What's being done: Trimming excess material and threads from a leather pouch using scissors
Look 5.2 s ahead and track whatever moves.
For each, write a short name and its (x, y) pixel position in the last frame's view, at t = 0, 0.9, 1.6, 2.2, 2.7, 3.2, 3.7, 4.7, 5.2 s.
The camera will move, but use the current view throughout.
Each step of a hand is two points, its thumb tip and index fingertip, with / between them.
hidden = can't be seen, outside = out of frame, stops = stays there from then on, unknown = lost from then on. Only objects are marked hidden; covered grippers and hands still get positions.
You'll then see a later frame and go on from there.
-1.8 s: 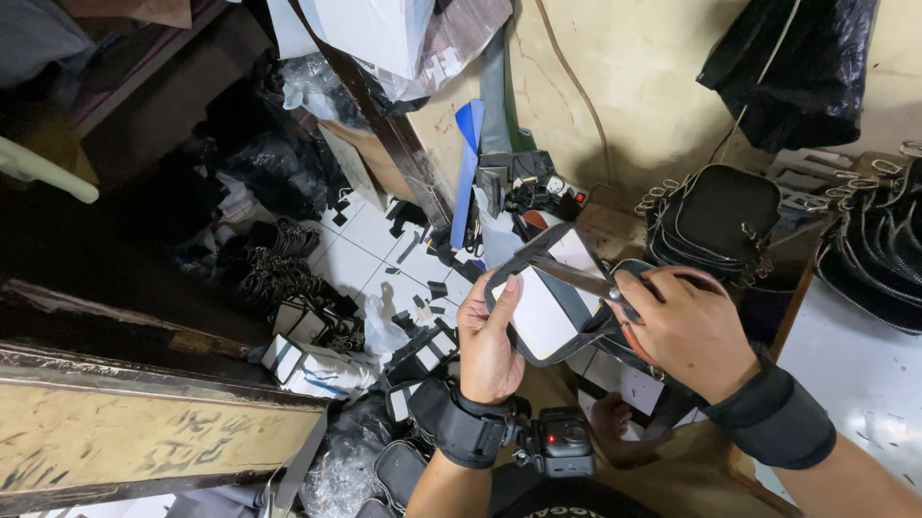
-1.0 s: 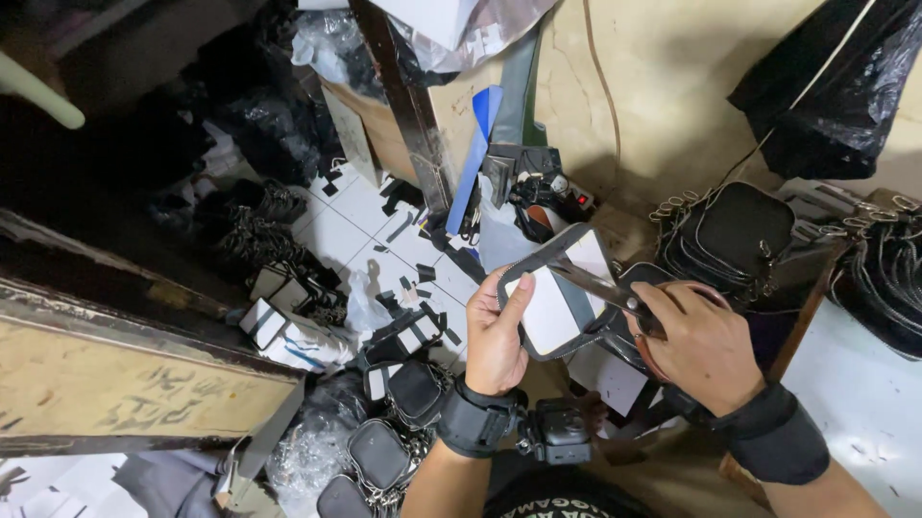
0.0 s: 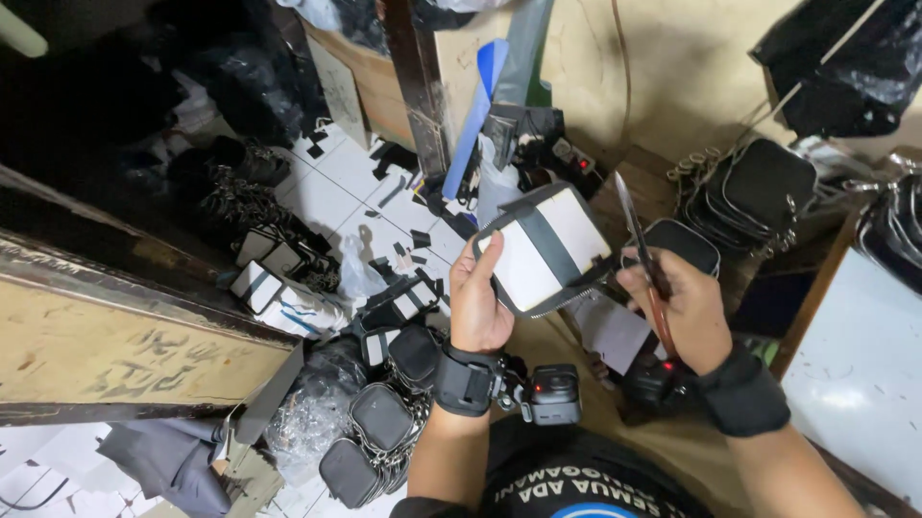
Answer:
black leather zip pouch: (546, 249) (500, 215) (515, 227) (517, 228) (521, 229) (524, 231) (520, 230) stops
large scissors with red-brown handles: (647, 268) (642, 305) (632, 310) (636, 312) (647, 310) (639, 309) (645, 317) (639, 315) (634, 320)
left hand: (491, 240)/(499, 230) (493, 246)/(479, 216) (514, 250)/(504, 221) (518, 247)/(507, 220) (518, 250)/(510, 222) (523, 254)/(511, 225) (519, 250)/(507, 223) (524, 246)/(515, 222) (508, 241)/(505, 217)
right hand: (622, 276)/(628, 259) (619, 323)/(649, 290) (621, 315)/(646, 305) (625, 322)/(645, 297) (637, 317)/(657, 293) (644, 315)/(654, 297) (628, 325)/(656, 303) (622, 319)/(663, 335) (624, 329)/(644, 303)

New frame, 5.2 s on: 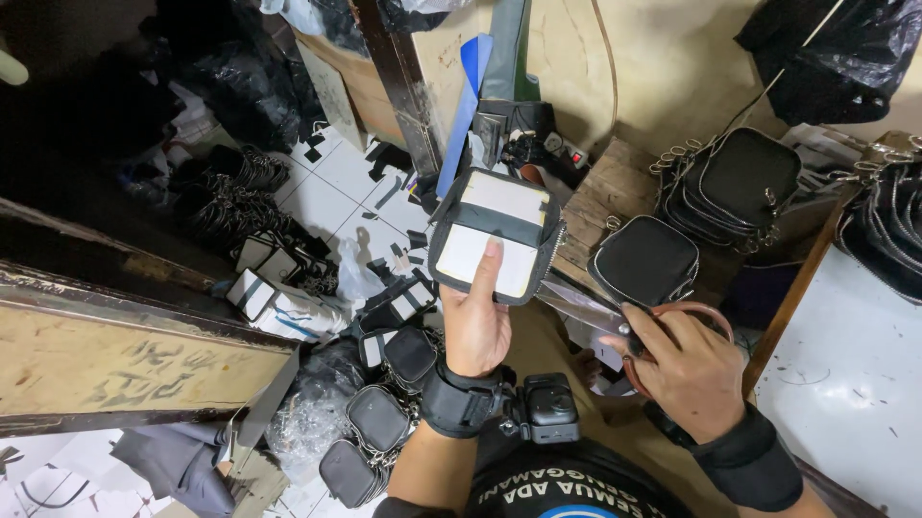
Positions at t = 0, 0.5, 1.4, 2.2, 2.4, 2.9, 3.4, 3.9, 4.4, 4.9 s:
black leather zip pouch: (497, 235) (498, 233) (506, 237) (511, 237) (510, 236) (512, 239) (509, 232) (513, 240) stops
large scissors with red-brown handles: (624, 327) (618, 326) (644, 312) (639, 307) (638, 307) (661, 313) (669, 309) (657, 310) (657, 313) (662, 303)
left hand: (489, 252)/(487, 227) (494, 251)/(491, 226) (477, 267)/(493, 239) (487, 268)/(492, 238) (486, 270)/(492, 239) (492, 273)/(501, 243) (501, 274)/(497, 237) (494, 287)/(489, 247) (498, 285)/(493, 244) (488, 253)/(493, 232)
right hand: (614, 335)/(633, 309) (608, 337)/(627, 305) (621, 325)/(651, 299) (620, 321)/(644, 290) (618, 319)/(644, 289) (631, 325)/(661, 295) (639, 330)/(663, 296) (640, 312)/(666, 293) (633, 323)/(660, 296) (627, 318)/(653, 287)

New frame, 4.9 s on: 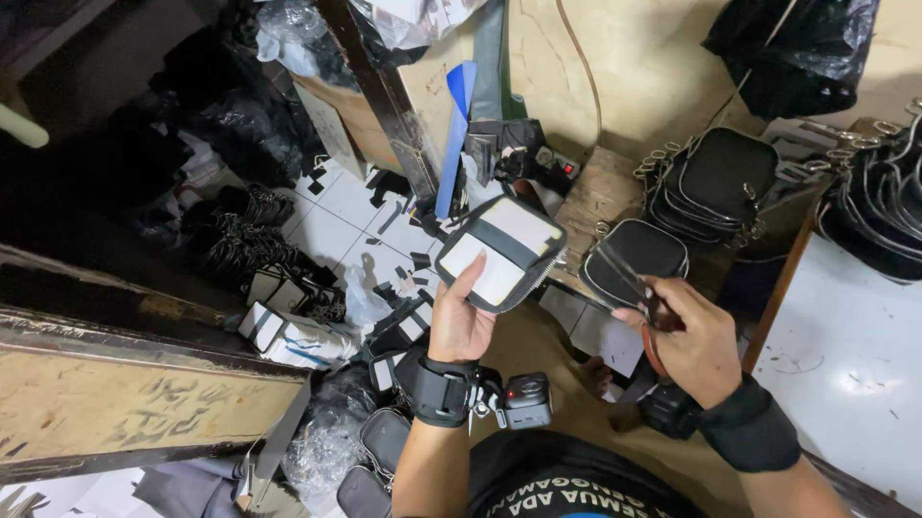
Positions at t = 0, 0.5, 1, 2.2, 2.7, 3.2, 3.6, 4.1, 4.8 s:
black leather zip pouch: (500, 253) (558, 278) (560, 276) (531, 282) (532, 288) (530, 284) (519, 248) (588, 268) (608, 260)
large scissors with red-brown handles: (644, 298) (627, 282) (644, 272) (636, 297) (631, 301) (662, 299) (753, 200) (815, 164) (829, 170)
left hand: (475, 261)/(479, 241) (517, 261)/(545, 271) (506, 266)/(529, 276) (475, 267)/(498, 258) (478, 269)/(494, 266) (473, 266)/(489, 263) (491, 247)/(508, 231) (562, 244)/(571, 241) (591, 318)/(590, 287)
right hand: (612, 315)/(634, 284) (604, 290)/(617, 274) (622, 270)/(625, 280) (627, 304)/(652, 296) (616, 314)/(640, 290) (632, 313)/(648, 307) (717, 216)/(723, 203) (762, 166)/(782, 150) (765, 183)/(798, 152)

